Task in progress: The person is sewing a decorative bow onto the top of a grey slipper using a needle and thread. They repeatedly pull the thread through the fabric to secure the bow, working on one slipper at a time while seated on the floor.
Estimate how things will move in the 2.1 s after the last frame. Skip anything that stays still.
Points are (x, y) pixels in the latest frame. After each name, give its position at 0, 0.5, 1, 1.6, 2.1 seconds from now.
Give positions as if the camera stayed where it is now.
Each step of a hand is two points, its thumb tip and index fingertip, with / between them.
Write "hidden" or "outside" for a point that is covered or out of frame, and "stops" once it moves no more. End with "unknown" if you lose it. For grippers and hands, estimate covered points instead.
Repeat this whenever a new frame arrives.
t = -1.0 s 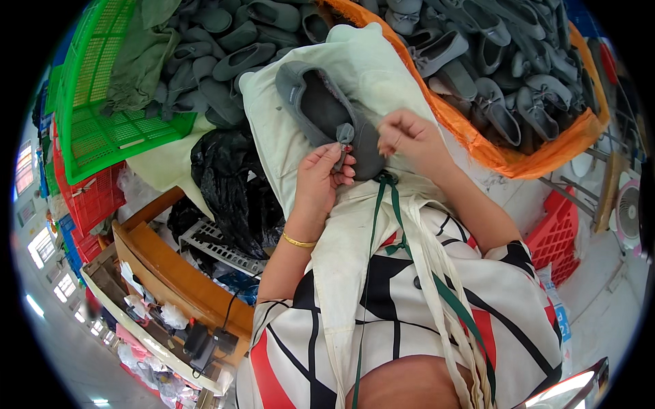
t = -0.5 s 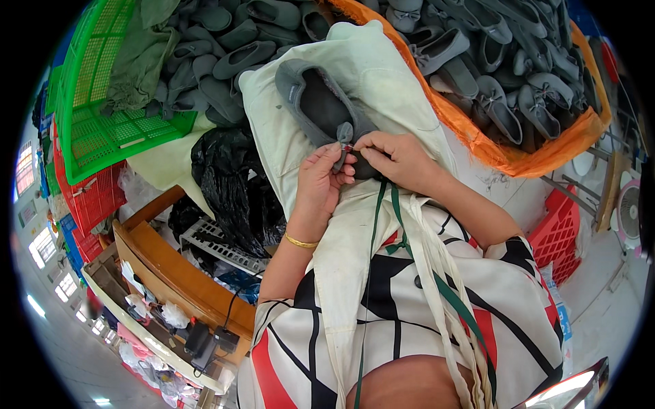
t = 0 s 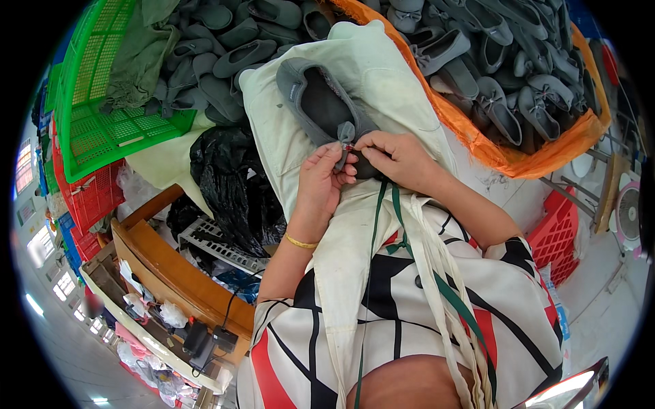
left hand: (335, 145)/(345, 147) (348, 152)/(347, 145) (356, 152)/(356, 148) (354, 153)/(354, 149) (357, 154)/(359, 153)
right hand: (367, 153)/(360, 148) (370, 155)/(367, 157) (369, 152)/(371, 157) (373, 152)/(368, 154) (365, 150)/(362, 141)

